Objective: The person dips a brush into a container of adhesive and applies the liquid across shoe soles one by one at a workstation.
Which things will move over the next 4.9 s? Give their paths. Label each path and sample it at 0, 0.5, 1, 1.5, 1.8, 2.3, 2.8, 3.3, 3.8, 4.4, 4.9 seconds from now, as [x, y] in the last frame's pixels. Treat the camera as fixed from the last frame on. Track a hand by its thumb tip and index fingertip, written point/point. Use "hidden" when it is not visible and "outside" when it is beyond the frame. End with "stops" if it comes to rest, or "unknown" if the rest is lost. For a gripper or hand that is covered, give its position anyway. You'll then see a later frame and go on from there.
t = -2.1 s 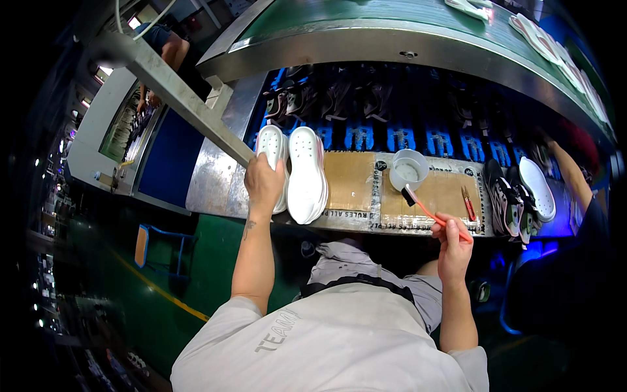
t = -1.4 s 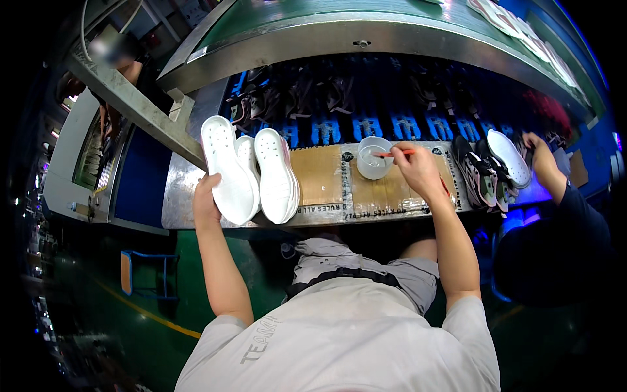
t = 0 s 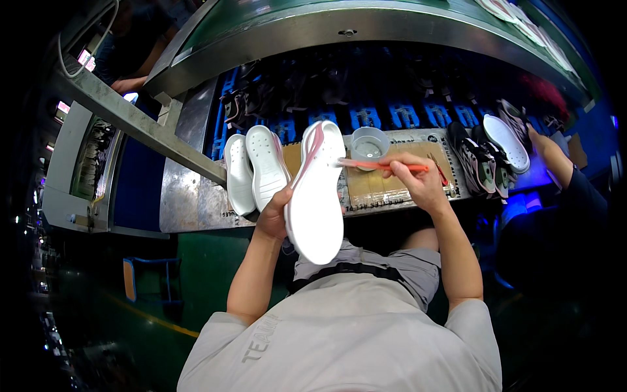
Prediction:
orange-handled brush: [382, 166] [384, 205] [377, 191] [417, 171] [427, 183] [409, 192] [390, 143] [388, 143] [364, 163] [359, 197] [358, 188]
white and pink shoe sole: [316, 193] [289, 149] [299, 143] [326, 190] outside hidden hidden hidden hidden hidden hidden
white and pink shoe sole: [266, 168] [266, 168] [266, 168] [266, 168] [266, 168] [266, 168] [268, 173] [263, 175] [268, 174] [266, 155] [250, 153]
left hand: [286, 189]/[326, 172] [281, 170]/[280, 124] [326, 196]/[287, 128] [293, 180]/[337, 172] outside [254, 81]/[251, 75] [261, 177]/[255, 179] [239, 192]/[271, 174] [255, 190]/[280, 164] [292, 199]/[289, 152] [297, 197]/[273, 150]
right hand: [392, 165]/[382, 165] [396, 204]/[385, 205] [392, 178]/[371, 189] [439, 171]/[420, 170] [449, 185]/[431, 183] [428, 190]/[411, 190] [393, 138]/[392, 141] [389, 137]/[390, 139] [374, 158]/[366, 158] [363, 201]/[359, 196] [365, 193]/[360, 186]

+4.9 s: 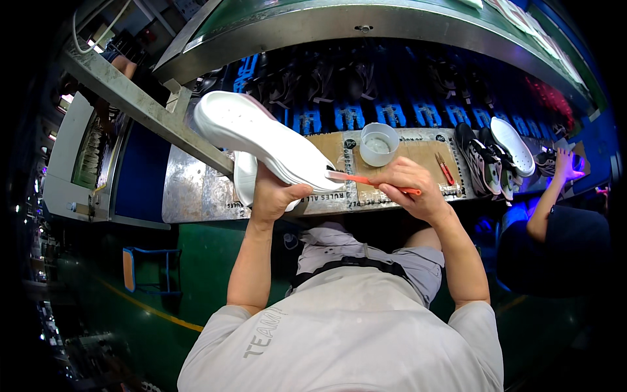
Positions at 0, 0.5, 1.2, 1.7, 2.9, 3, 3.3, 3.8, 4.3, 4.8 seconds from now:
orange-handled brush: [373, 182] [379, 200] [374, 236] [398, 164] [400, 139] [398, 138] [397, 134] [402, 141] [386, 154] [369, 166]
white and pink shoe sole: [268, 142] [297, 214] [303, 186] [315, 150] hidden hidden hidden hidden hidden hidden
white and pink shoe sole: [245, 174] [245, 174] [245, 174] [245, 174] [248, 162] [248, 162] [244, 170] [278, 166] [284, 174] [296, 228]
left hand: [313, 189]/[289, 141] [324, 192]/[315, 146] [329, 171]/[306, 131] [332, 203]/[310, 150] [255, 161]/[227, 147] [253, 160]/[227, 148] [233, 170]/[236, 165] [248, 174]/[275, 157] [258, 181]/[289, 158] [269, 200]/[321, 214]
right hand: [380, 188]/[375, 181] [392, 194]/[377, 199] [387, 222]/[365, 236] [434, 162]/[409, 164] [401, 135]/[399, 135] [398, 133]/[397, 133] [401, 130]/[399, 132] [410, 139]/[401, 136] [397, 150]/[387, 149] [377, 160]/[368, 162]

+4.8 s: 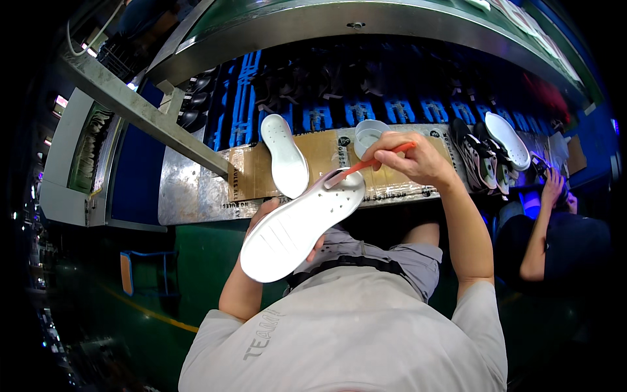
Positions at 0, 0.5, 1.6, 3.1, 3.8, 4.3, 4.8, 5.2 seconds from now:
orange-handled brush: [369, 163] [365, 168] [358, 191] [409, 194] [395, 137] [401, 137] [368, 164] [378, 179]
white and pink shoe sole: [299, 225] [301, 191] [271, 145] outside hidden hidden hidden hidden
white and pink shoe sole: [285, 156] [285, 156] [285, 156] [285, 156] [295, 159] [299, 179] [312, 168] [291, 154]
left hand: [270, 199]/[322, 211] [270, 186]/[314, 171] [304, 198]/[265, 133] [263, 32]/[270, 32] [281, 165]/[290, 161] [276, 190]/[305, 173] [304, 197]/[324, 163] [298, 189]/[311, 147]
right hand: [377, 157]/[368, 159] [375, 165]/[366, 165] [376, 175]/[353, 190] [428, 190]/[410, 193] [391, 134]/[392, 137] [399, 133]/[398, 132] [377, 169]/[371, 162] [389, 183]/[382, 180]

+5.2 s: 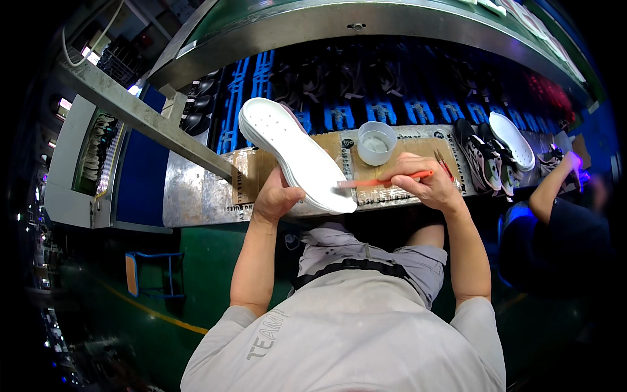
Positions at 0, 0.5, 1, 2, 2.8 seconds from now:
orange-handled brush: [382, 181] [382, 183] [381, 204] [377, 160] [409, 151]
white and pink shoe sole: [295, 157] [265, 154] [316, 188] [305, 168] [298, 55]
left hand: [303, 191]/[315, 149] [320, 192]/[294, 139] [341, 178]/[313, 128] [331, 184]/[315, 149] [238, 78]/[266, 59]
right hand: [393, 185]/[386, 182] [394, 179]/[384, 184] [390, 198]/[376, 201] [410, 150]/[381, 156] [404, 178]/[409, 158]

